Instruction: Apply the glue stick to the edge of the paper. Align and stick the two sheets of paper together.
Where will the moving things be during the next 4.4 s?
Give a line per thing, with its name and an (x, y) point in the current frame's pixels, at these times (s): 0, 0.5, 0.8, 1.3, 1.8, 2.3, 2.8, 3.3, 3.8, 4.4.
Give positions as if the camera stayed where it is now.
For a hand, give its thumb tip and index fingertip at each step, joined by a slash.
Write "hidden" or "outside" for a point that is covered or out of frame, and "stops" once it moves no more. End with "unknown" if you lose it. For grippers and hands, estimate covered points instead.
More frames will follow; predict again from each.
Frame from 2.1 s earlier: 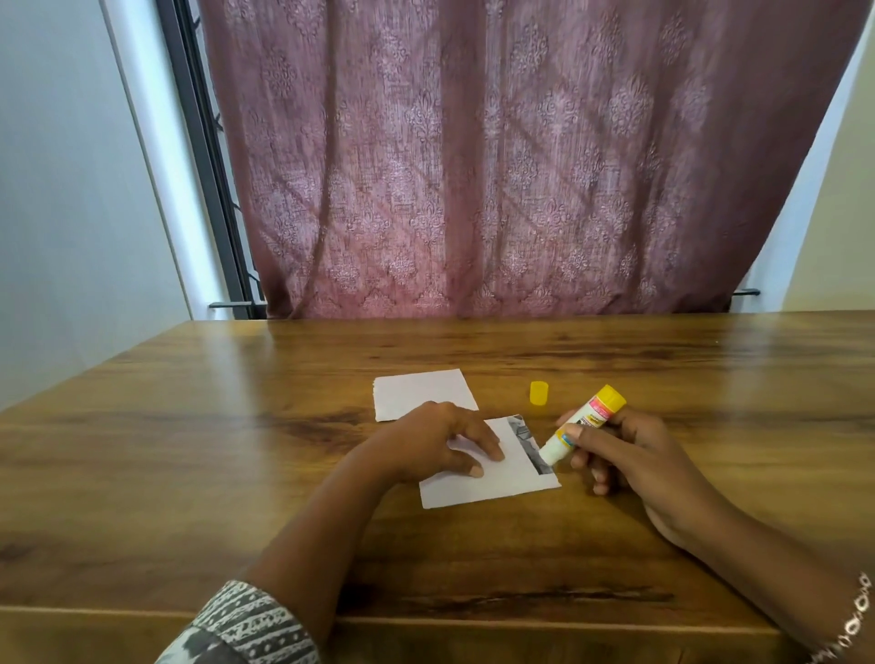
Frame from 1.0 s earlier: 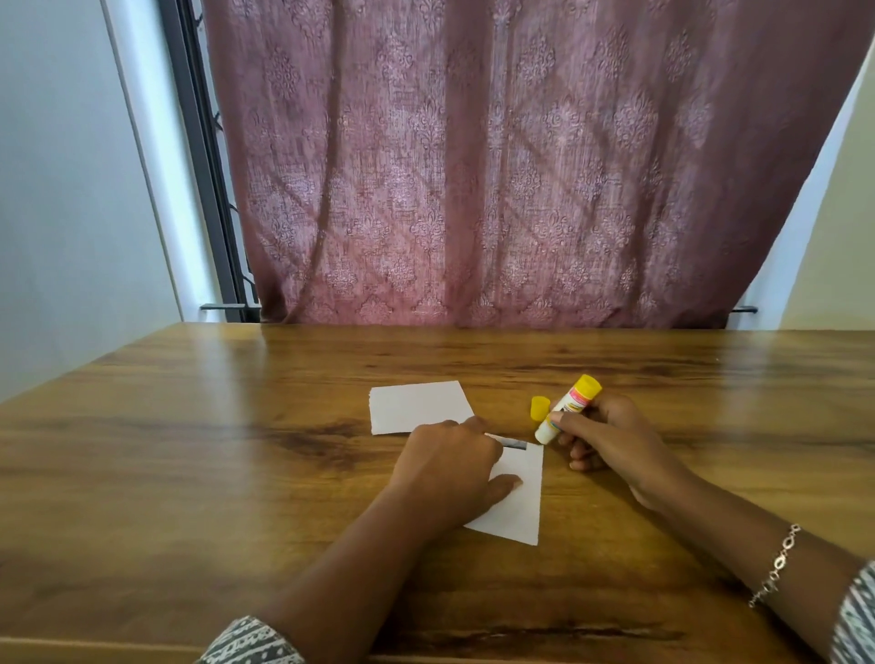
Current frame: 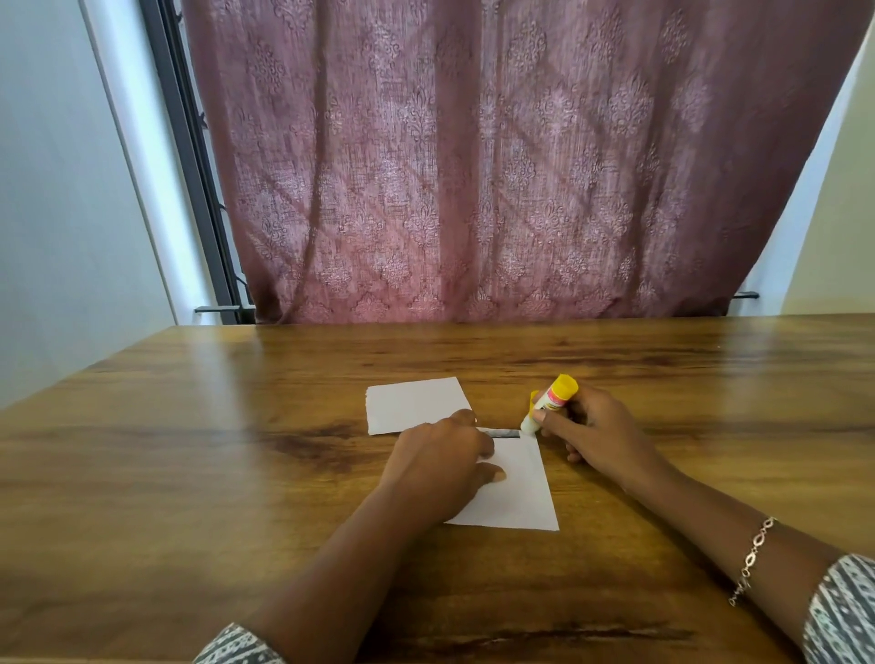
white and yellow glue stick: (548, 404) (551, 416) (554, 426) (564, 452) (576, 480) (625, 447) (695, 422) (685, 434) stops
left hand: (507, 460)/(500, 433) (509, 459)/(499, 434) (507, 461)/(497, 435) (507, 457)/(495, 434) (508, 455)/(494, 434) (510, 454)/(499, 435) (509, 454)/(499, 432) (507, 455)/(497, 433) (487, 429)/(478, 413) (385, 410)/(372, 398)
right hand: (532, 405)/(536, 399) (532, 419)/(537, 415) (534, 429)/(541, 430) (541, 459)/(540, 453) (552, 488)/(546, 478) (624, 449)/(599, 403) (663, 430)/(678, 389) (658, 458)/(675, 408) (748, 320)/(756, 309) (477, 375)/(476, 375)

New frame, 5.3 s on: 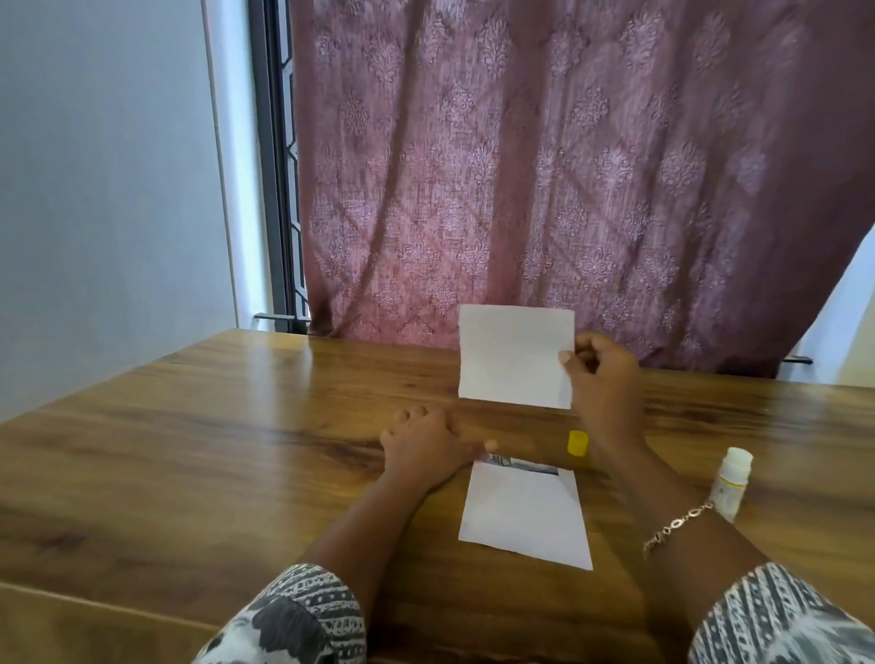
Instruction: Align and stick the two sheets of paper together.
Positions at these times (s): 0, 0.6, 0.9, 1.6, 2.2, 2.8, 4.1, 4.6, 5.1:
white paper with dark printed strip: (525, 509) (538, 511) (555, 515) (553, 485) (507, 382) (502, 384) (511, 382) (507, 384) (504, 386)
plain white paper sheet: (517, 356) (541, 358) (545, 356) (542, 368) (508, 391) (507, 389) (514, 386) (509, 387) (506, 389)
left hand: (490, 438)/(456, 426) (542, 471)/(520, 446) (531, 466)/(511, 449) (512, 450)/(500, 438) (451, 358)/(467, 349) (448, 355)/(463, 339) (463, 340)/(477, 343) (459, 342)/(473, 339) (458, 342)/(470, 342)
right hand: (565, 348)/(561, 351) (588, 357)/(587, 354) (588, 360)/(587, 359) (584, 361)/(582, 362) (551, 376)/(557, 363) (551, 372)/(553, 358) (556, 372)/(563, 369) (551, 372)/(556, 371) (544, 378)/(553, 377)

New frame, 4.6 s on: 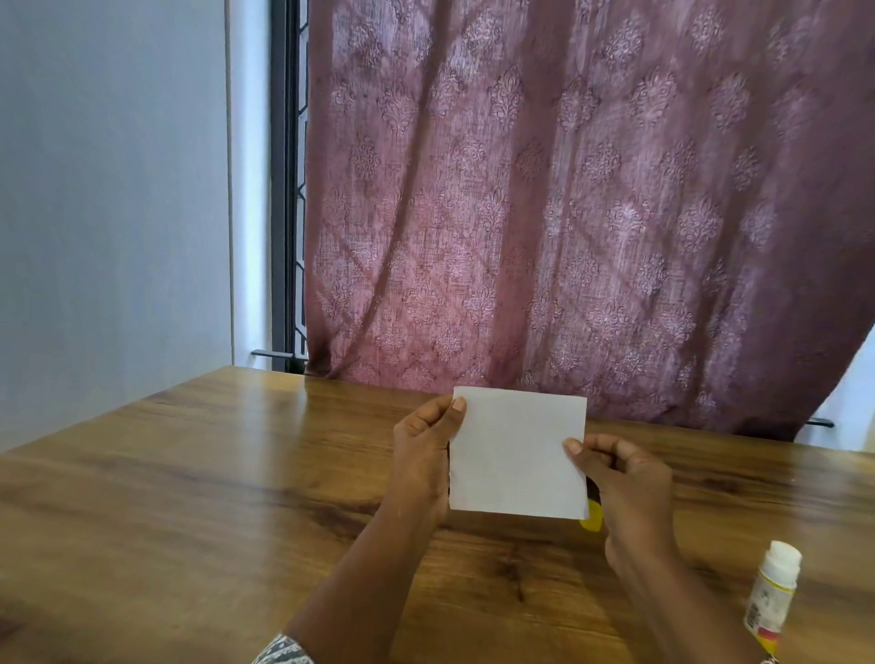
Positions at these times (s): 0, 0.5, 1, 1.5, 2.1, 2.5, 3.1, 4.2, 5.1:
white paper with dark printed strip: (518, 453) (515, 455) (519, 455) (519, 456) (484, 447) (488, 463) (491, 463) (478, 445) (490, 456)
plain white paper sheet: (518, 453) (515, 455) (519, 455) (519, 456) (484, 447) (488, 463) (491, 463) (478, 445) (490, 456)
left hand: (465, 401)/(480, 399) (464, 401)/(477, 402) (474, 401)/(485, 399) (473, 404)/(476, 400) (463, 397)/(466, 394) (483, 401)/(487, 398) (485, 401)/(492, 402) (438, 385)/(441, 386) (504, 409)/(505, 396)
right hand: (565, 439)/(571, 438) (557, 445)/(567, 445) (576, 426)/(582, 415) (583, 425)/(581, 427) (487, 404)/(484, 390) (496, 402)/(490, 408) (492, 407)/(490, 414) (529, 415)/(526, 418) (520, 420)/(524, 427)

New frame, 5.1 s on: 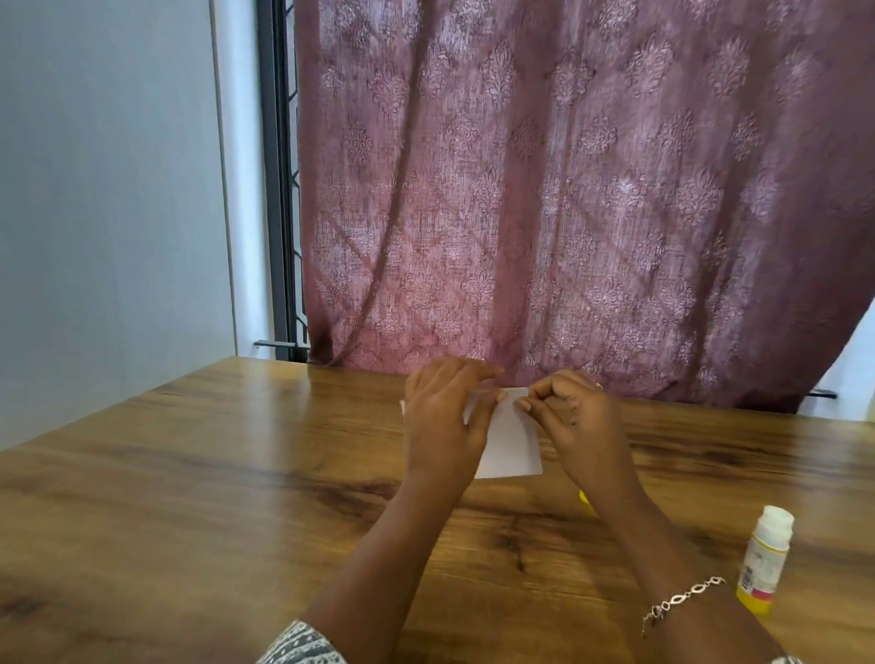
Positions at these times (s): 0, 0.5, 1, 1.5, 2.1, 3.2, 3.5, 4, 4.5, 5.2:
white paper with dark printed strip: (488, 433) (473, 448) (468, 440) (458, 427) (479, 438) (479, 442) (463, 437) (475, 425) (490, 453) (485, 458)
plain white paper sheet: (488, 433) (473, 448) (468, 440) (458, 427) (479, 438) (479, 442) (463, 437) (475, 425) (490, 453) (485, 458)
left hand: (500, 385)/(501, 373) (502, 389)/(500, 395) (481, 370)/(480, 375) (441, 357)/(446, 359) (474, 365)/(467, 360) (482, 379)/(484, 389) (452, 369)/(459, 370) (424, 362)/(432, 368) (510, 402)/(504, 407) (518, 403)/(508, 407)
right hand: (517, 396)/(521, 403) (500, 405)/(498, 409) (499, 415)/(503, 416) (514, 413)/(519, 417) (524, 395)/(531, 399) (497, 422)/(506, 425) (505, 434)/(507, 436) (532, 408)/(533, 410) (518, 407)/(520, 413) (507, 413)/(508, 416)

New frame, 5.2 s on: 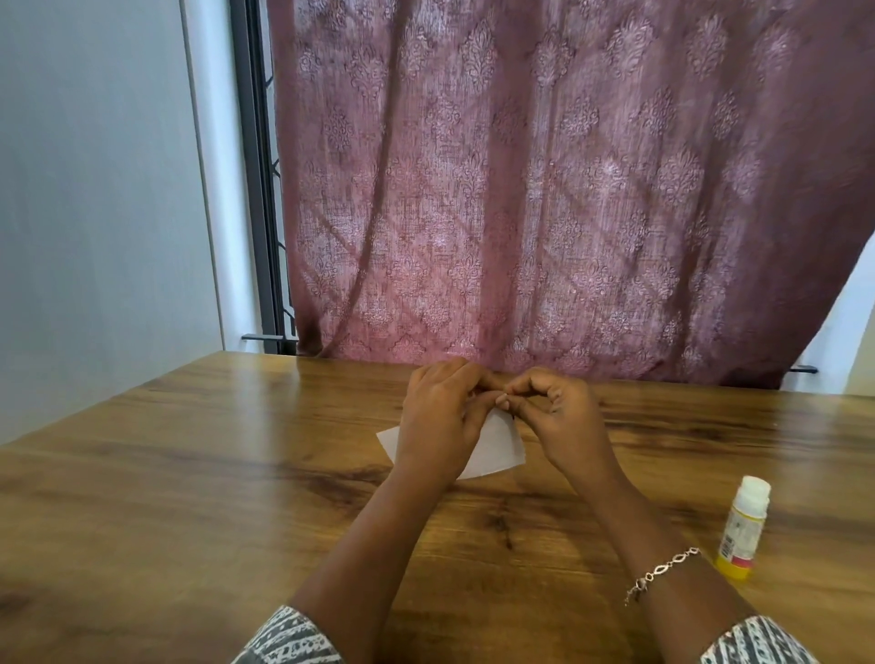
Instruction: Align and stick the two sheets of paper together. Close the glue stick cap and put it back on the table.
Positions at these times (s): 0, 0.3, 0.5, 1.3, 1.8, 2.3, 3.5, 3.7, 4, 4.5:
white and yellow glue stick: (744, 527) (744, 527) (744, 527) (744, 527) (744, 527) (744, 527) (744, 527) (744, 527) (744, 527) (690, 470)
white paper with dark printed strip: (472, 441) (457, 439) (457, 437) (456, 427) (474, 431) (470, 461) (472, 486) stops
plain white paper sheet: (472, 441) (457, 439) (457, 437) (456, 427) (474, 431) (470, 461) (472, 486) stops
left hand: (503, 385)/(494, 390) (492, 385)/(481, 397) (493, 387)/(482, 396) (462, 359)/(459, 370) (439, 350)/(427, 353) (452, 424)/(442, 411) (484, 438)/(473, 407) (490, 439)/(478, 409) (494, 436)/(482, 412) (541, 442)/(510, 418)
right hand: (493, 397)/(494, 400) (487, 402)/(487, 403) (488, 403)/(489, 403) (489, 423)/(493, 426) (518, 385)/(518, 396) (489, 452)/(487, 430) (558, 541)/(551, 502) (806, 637)/(767, 568) (772, 619)/(761, 524) (672, 497)/(677, 481)

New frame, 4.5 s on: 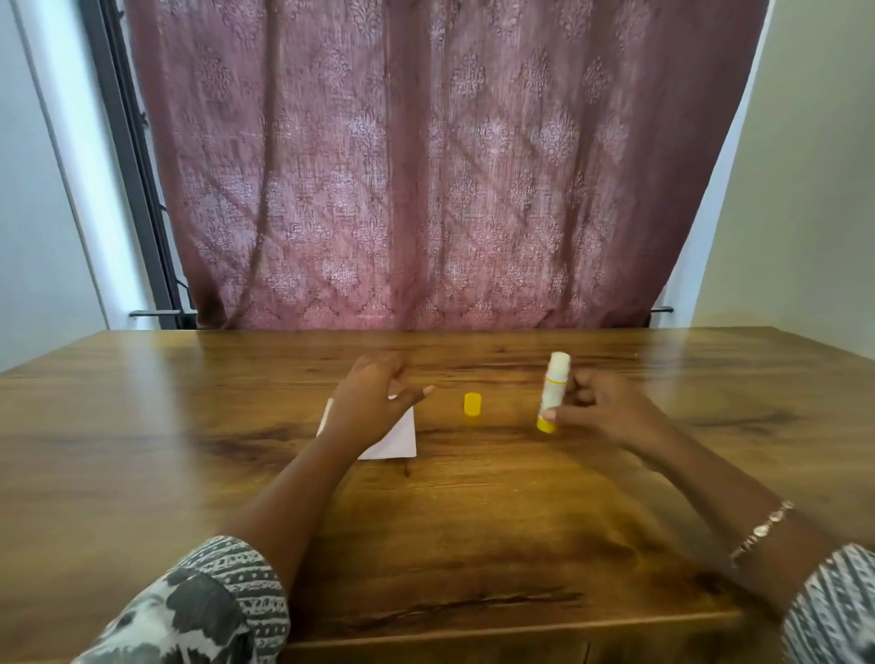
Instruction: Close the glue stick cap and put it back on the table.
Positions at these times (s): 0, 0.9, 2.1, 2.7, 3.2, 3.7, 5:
white and yellow glue stick: (554, 392) (435, 342) (439, 341) (440, 342) (440, 342) (438, 347) (439, 350)
left hand: (435, 383)/(410, 366) (447, 339)/(462, 339) (451, 330)/(470, 333) (451, 330)/(471, 327) (454, 327)/(472, 325) (447, 332)/(462, 338) (449, 339)/(463, 339)
right hand: (541, 416)/(547, 403) (426, 380)/(420, 372) (423, 380)/(423, 375) (422, 381)/(427, 371) (420, 382)/(434, 371) (420, 379)/(421, 376) (422, 383)/(417, 374)

